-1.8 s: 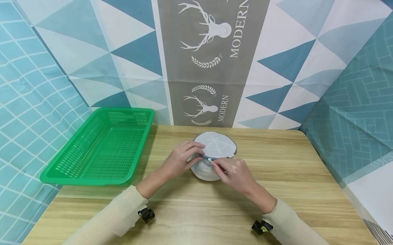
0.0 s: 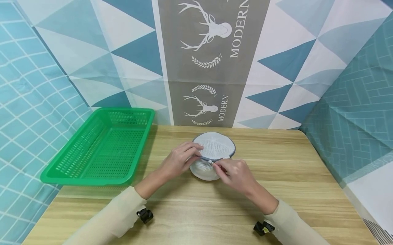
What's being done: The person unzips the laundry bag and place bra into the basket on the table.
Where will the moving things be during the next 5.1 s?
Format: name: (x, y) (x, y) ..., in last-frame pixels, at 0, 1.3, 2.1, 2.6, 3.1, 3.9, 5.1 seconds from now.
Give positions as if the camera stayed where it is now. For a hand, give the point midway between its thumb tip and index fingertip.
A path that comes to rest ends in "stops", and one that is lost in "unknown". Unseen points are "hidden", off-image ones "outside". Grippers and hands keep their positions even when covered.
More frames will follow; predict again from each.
left hand: (196, 159) (198, 160) (198, 160) (196, 155) (190, 144) (193, 148) (195, 161)
right hand: (211, 168) (212, 168) (213, 169) (218, 166) (221, 161) (209, 168) (223, 162)

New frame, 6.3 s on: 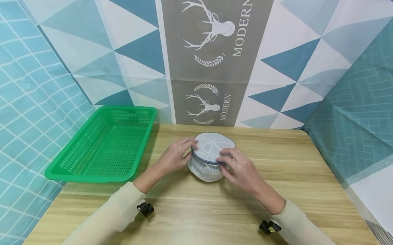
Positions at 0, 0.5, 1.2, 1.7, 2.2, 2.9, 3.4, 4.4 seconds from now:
left hand: (190, 152) (191, 156) (191, 156) (188, 152) (194, 161) (192, 153) (190, 158) (196, 159)
right hand: (216, 165) (222, 164) (227, 159) (218, 164) (230, 159) (223, 166) (223, 167) (233, 158)

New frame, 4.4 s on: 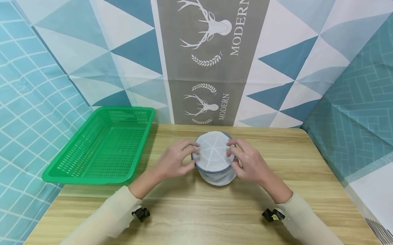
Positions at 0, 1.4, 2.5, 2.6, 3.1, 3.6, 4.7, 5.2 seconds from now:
left hand: (194, 159) (190, 161) (185, 158) (183, 157) (184, 155) (187, 148) (192, 152) (192, 152)
right hand: (231, 158) (207, 162) (220, 154) (222, 152) (224, 163) (238, 151) (233, 152) (234, 143)

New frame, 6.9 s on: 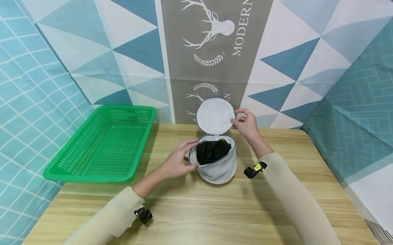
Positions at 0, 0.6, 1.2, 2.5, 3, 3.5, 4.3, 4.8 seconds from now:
left hand: (195, 154) (194, 155) (194, 152) (203, 145) (205, 150) (204, 153) stops
right hand: (230, 115) (228, 126) (229, 123) (226, 133) (227, 144) (229, 148) stops

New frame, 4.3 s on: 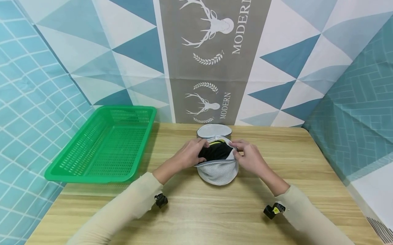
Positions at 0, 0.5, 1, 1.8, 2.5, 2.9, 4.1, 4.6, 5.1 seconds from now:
black folded fabric garment with straps: (214, 151) (214, 152) (214, 152) (210, 146) (212, 149) (212, 149) (198, 137) (195, 134) (188, 127)
left hand: (204, 154) (205, 154) (203, 153) (191, 146) (199, 146) (198, 147) (182, 135) (178, 133) (171, 126)
right hand: (229, 148) (229, 148) (230, 148) (233, 147) (225, 155) stops

